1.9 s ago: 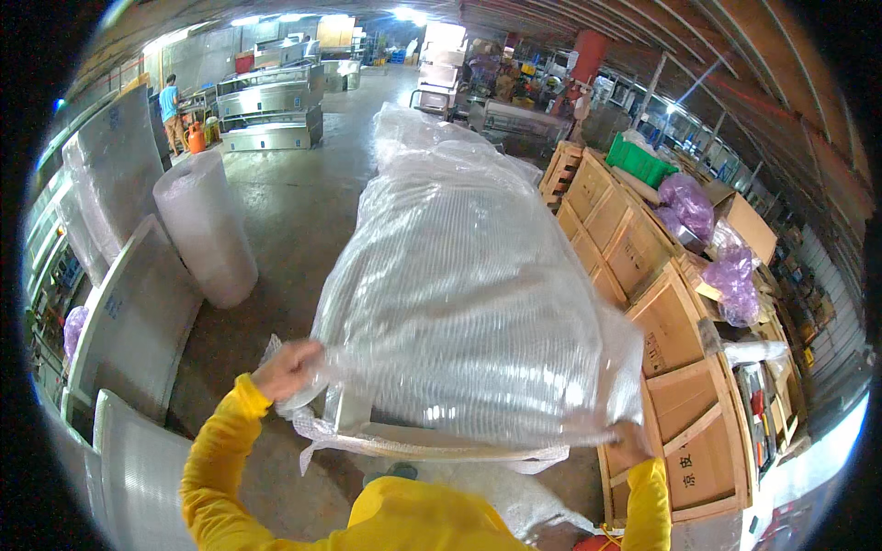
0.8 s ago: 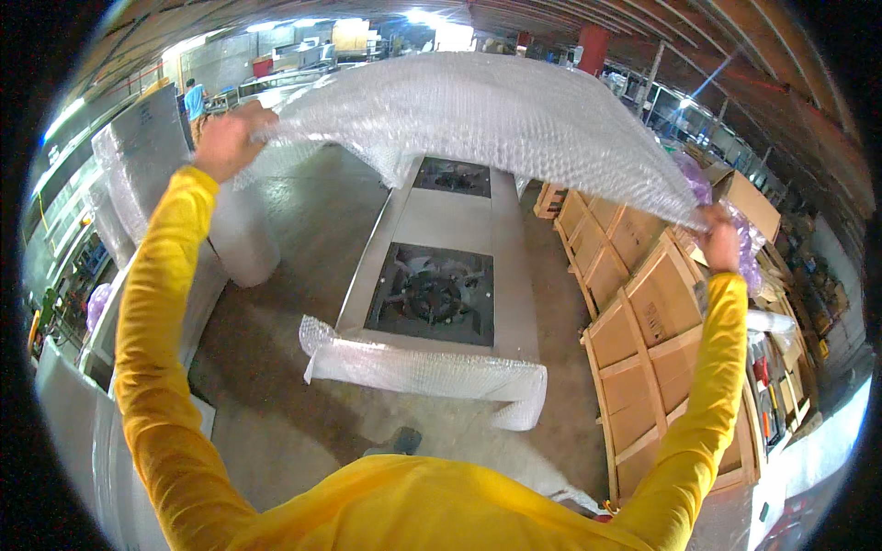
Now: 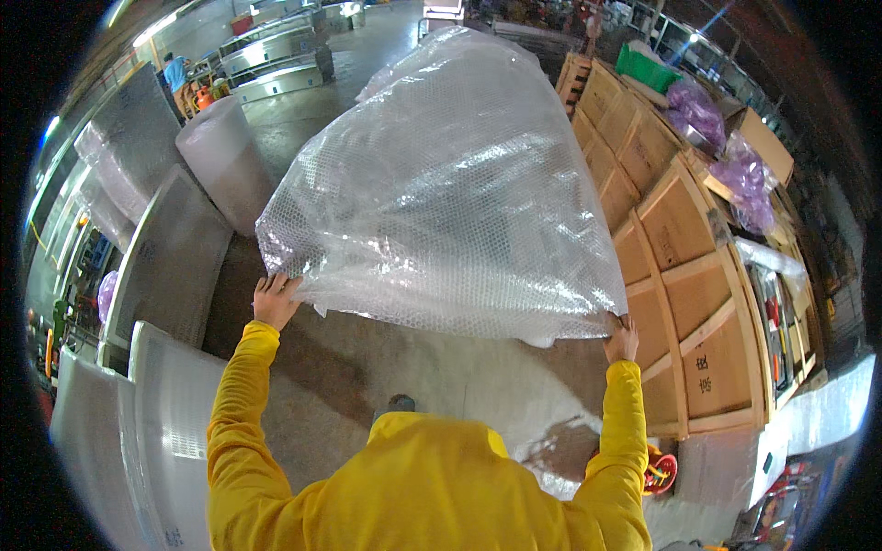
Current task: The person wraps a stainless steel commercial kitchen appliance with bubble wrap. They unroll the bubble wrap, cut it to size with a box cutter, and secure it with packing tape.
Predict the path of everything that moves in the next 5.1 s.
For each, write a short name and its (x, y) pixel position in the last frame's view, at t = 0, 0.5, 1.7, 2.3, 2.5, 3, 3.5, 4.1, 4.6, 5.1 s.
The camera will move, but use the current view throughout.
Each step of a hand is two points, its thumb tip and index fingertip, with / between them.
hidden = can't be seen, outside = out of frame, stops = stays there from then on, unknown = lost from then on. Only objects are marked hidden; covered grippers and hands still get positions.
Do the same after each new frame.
large bubble wrap sheet: (455, 200) (450, 201) (398, 173) (415, 163) (412, 162) (379, 145) (467, 201) (476, 194) (464, 205) (464, 205)
left hand: (295, 300)/(299, 279) (299, 325)/(304, 299) (366, 247)/(360, 245) (389, 276)/(382, 292) (380, 279)/(382, 284) (314, 250)/(313, 250) (413, 319)/(411, 306) (377, 302)/(372, 299) (417, 294)/(410, 288) (500, 379)/(494, 381)
right hand: (610, 337)/(610, 313) (607, 333)/(610, 317) (447, 295)/(456, 249) (378, 252)/(385, 244) (381, 255)/(387, 246) (358, 189)/(356, 172) (578, 351)/(588, 356) (559, 312)/(559, 313) (606, 363)/(595, 371) (767, 326)/(773, 326)

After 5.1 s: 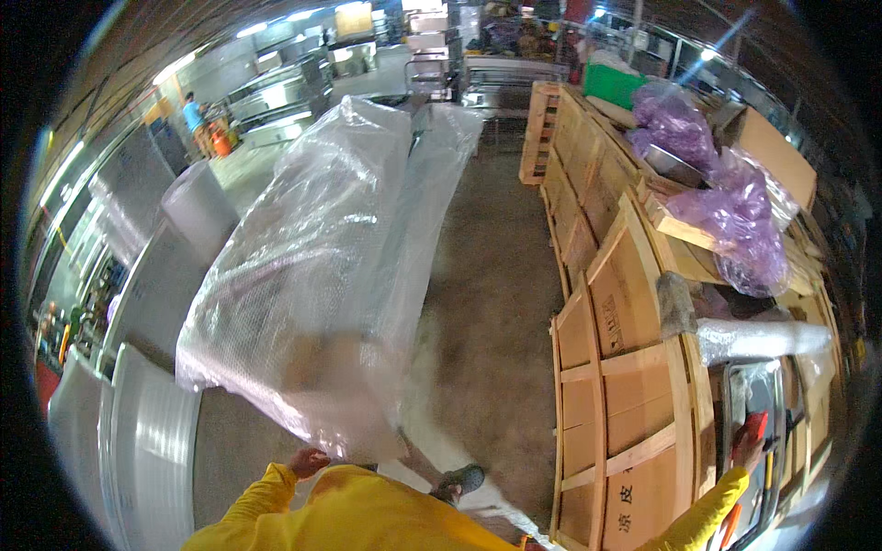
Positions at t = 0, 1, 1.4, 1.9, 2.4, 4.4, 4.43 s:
large bubble wrap sheet: (303, 262) (303, 262) (303, 262) (303, 262) (279, 296) (305, 283) (307, 285)
red packing tape dispenser: (755, 426) (256, 456) (202, 427) (210, 414) (233, 408) (223, 423) (226, 422)
left hand: (325, 461)/(324, 461) (286, 442)/(304, 452) (226, 417)/(234, 429) (220, 394)/(221, 391) (232, 371)/(236, 370) (242, 399)/(246, 396) (239, 391)/(242, 387)
right hand: (750, 436)/(762, 433) (289, 491)/(313, 469) (227, 461)/(242, 442) (220, 435)/(228, 424) (242, 425)/(248, 411) (235, 440)/(245, 425) (238, 437)/(248, 421)

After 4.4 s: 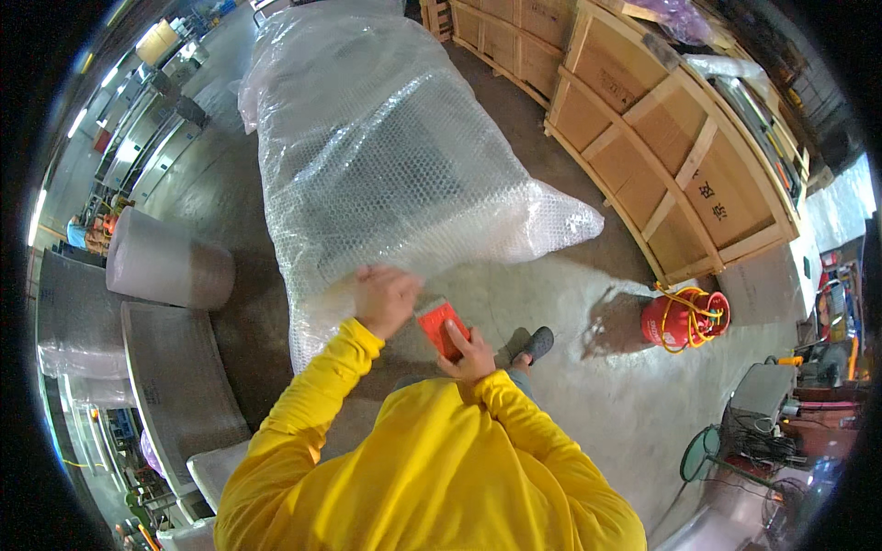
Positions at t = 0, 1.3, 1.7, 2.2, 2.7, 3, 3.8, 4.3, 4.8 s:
large bubble wrap sheet: (379, 152) (370, 168) (358, 176) (314, 161) (314, 161) (314, 161) (292, 168) (242, 109) (301, 137)
red packing tape dispenser: (444, 329) (459, 301) (619, 291) (609, 168) (555, 82) (534, 45) outside outside (303, 11)
left hand: (414, 290)/(414, 284) (426, 299)/(421, 286) (432, 304)/(413, 295) (502, 290)/(487, 296) (487, 131)/(481, 134) (466, 55)/(464, 58) (305, 30)/(296, 35) outside outside
right hand: (441, 356)/(446, 319) (446, 318)/(450, 310) (609, 296)/(619, 286) (611, 182)/(615, 177) (562, 88)/(561, 87) (533, 49)/(533, 47) outside outside (305, 6)/(301, 13)

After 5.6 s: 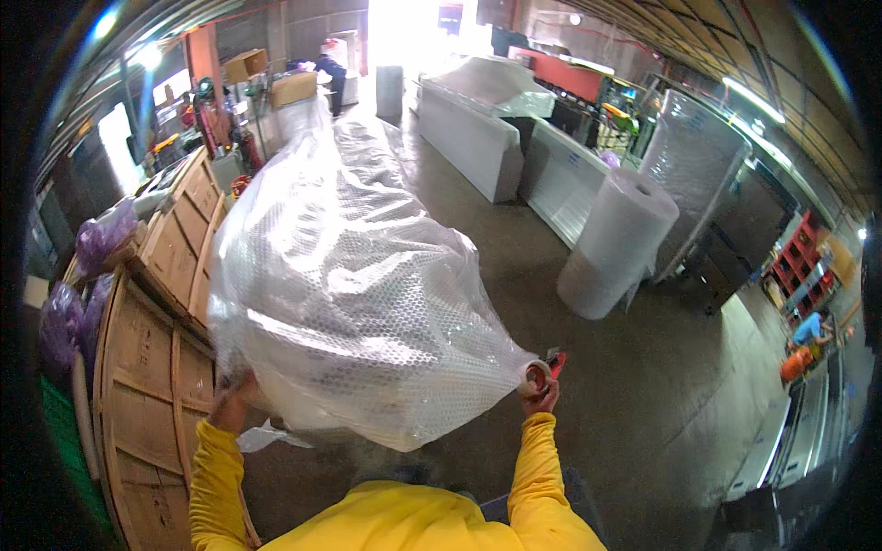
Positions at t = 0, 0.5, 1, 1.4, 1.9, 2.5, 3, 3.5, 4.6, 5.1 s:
large bubble wrap sheet: (351, 282) (342, 303) (358, 277) (350, 271) (361, 296) (356, 315) (352, 316) (347, 313) (348, 318) (327, 326)
red packing tape dispenser: (542, 373) (503, 378) (662, 267) (654, 323) (614, 435) (546, 403) (518, 408) (512, 407) (655, 319) (646, 340)
left hand: (208, 371)/(226, 342) (242, 439)/(226, 428) (130, 389)/(147, 390) (173, 473)/(180, 471) (213, 486)/(220, 498) (179, 477)/(185, 494) (182, 481)/(190, 497) (190, 481)/(199, 496) (179, 484)/(193, 502) (140, 470)/(151, 487)
right hand: (552, 381)/(543, 371) (513, 379)/(501, 372) (671, 287)/(667, 265) (671, 328)/(665, 308) (623, 439)/(622, 427) (557, 409)/(550, 400) (531, 406)/(519, 401) (525, 405)/(512, 404) (674, 325)/(662, 323) (661, 350)/(650, 344)

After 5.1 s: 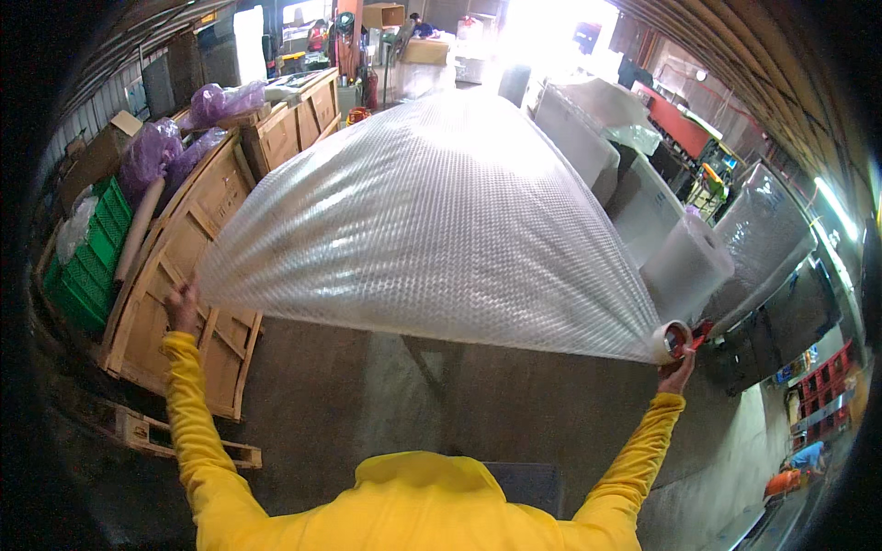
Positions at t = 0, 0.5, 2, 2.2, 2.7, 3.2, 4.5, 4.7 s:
large bubble wrap sheet: (441, 220) (444, 233) (451, 237) (458, 235) stops
red packing tape dispenser: (679, 339) (636, 371) (601, 383) (622, 413) (423, 398) (411, 381) (429, 368) (431, 360)
left hand: (193, 275)/(193, 297) (244, 341)/(236, 348) (281, 337)/(279, 337) (277, 351)/(279, 354) (429, 364)/(427, 372) (421, 350)/(415, 356) (442, 320)/(458, 307) (428, 349)/(434, 344)
right hand: (689, 350)/(682, 345) (646, 375)/(639, 371) (603, 385)/(601, 382) (611, 412)/(622, 416) (406, 412)/(443, 397) (397, 400)/(428, 379) (416, 382)/(437, 364) (416, 375)/(440, 354)

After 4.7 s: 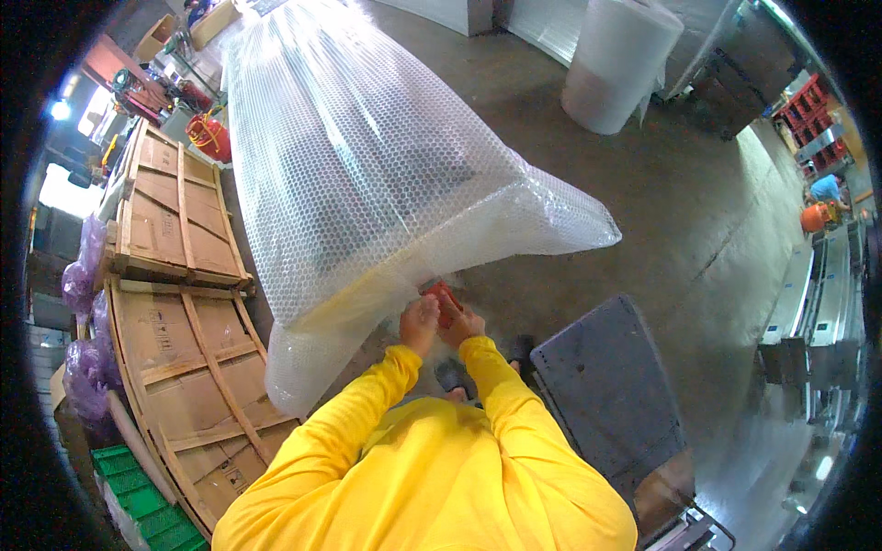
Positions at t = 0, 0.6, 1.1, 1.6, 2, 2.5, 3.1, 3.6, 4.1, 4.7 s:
large bubble wrap sheet: (365, 158) (359, 153) (355, 149) (355, 149) (362, 150) (355, 159) (364, 136) (376, 119) stops
red packing tape dispenser: (441, 303) (457, 342) (458, 351) (461, 335) (450, 301) (448, 296) (484, 354) (438, 344) (207, 365) (163, 231)
left hand: (431, 304)/(433, 293) (417, 280)/(422, 275) (439, 310)/(444, 319) (430, 290)/(430, 286) (418, 251)/(422, 225) (447, 295)/(454, 301) (448, 274)/(445, 271) (421, 344)/(424, 342) (315, 441)/(319, 438) (246, 347)/(252, 347)
right hand: (439, 328)/(445, 291) (454, 360)/(458, 336) (463, 380)/(467, 340) (460, 359)/(466, 323) (448, 323)/(451, 289) (449, 322)/(453, 289) (485, 374)/(486, 351) (450, 375)/(434, 327) (229, 385)/(196, 349) (173, 246)/(160, 212)

